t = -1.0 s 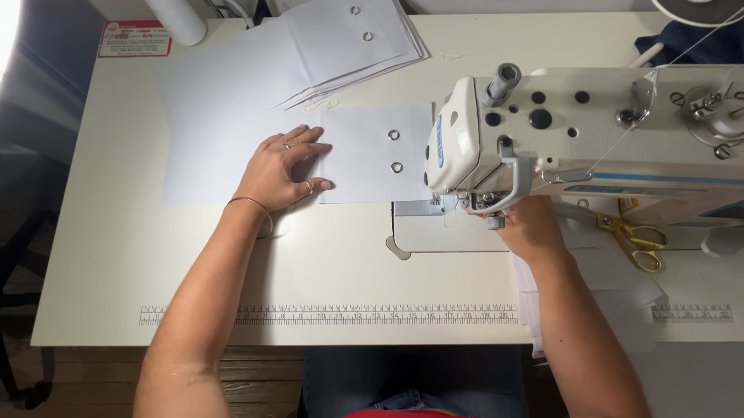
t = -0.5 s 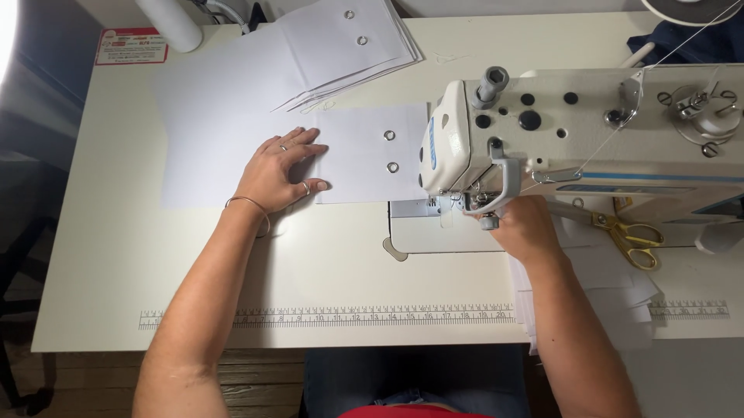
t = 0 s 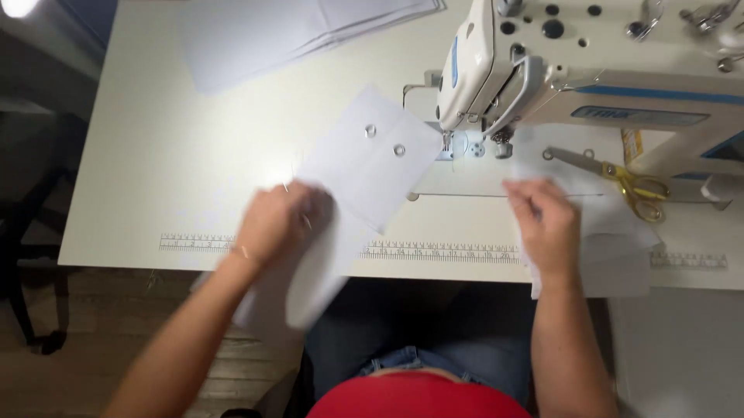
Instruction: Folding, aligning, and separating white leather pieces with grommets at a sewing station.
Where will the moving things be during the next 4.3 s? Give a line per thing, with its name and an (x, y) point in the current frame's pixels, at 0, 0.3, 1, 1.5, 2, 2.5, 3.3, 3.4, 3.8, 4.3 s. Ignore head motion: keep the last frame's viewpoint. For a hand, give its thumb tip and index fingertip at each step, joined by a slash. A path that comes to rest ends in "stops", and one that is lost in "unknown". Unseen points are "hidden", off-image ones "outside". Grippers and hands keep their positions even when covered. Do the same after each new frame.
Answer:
white leather piece with two grommets: (330, 218) (405, 269) (391, 256) (397, 238) (397, 214) (396, 186) (394, 157) (394, 156) (392, 153) (392, 148)
left hand: (313, 213)/(312, 210) (386, 291)/(390, 279) (410, 287)/(424, 242) (422, 270)/(431, 240) (421, 238)/(428, 209) (420, 203)/(426, 177) (420, 164)/(425, 132) (419, 165)/(427, 132) (425, 164)/(427, 124) (417, 151)/(415, 115)
right hand: (512, 187)/(504, 187) (501, 227)/(496, 222) (505, 252)/(485, 237) (454, 258)/(441, 250) (511, 227)/(513, 206) (682, 210)/(724, 189) (684, 212)/(683, 190) (677, 212)/(673, 191) (641, 212)/(629, 202) (633, 221)/(626, 192)

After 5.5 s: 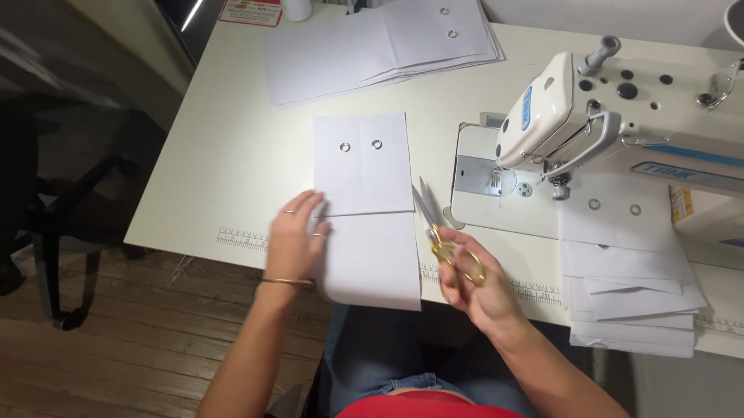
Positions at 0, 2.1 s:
gold-handled scissors: (439, 242) (713, 283)
left hand: (326, 222)/(323, 195) (412, 272)/(394, 228)
right hand: (459, 246)/(444, 232) (721, 306)/(724, 295)

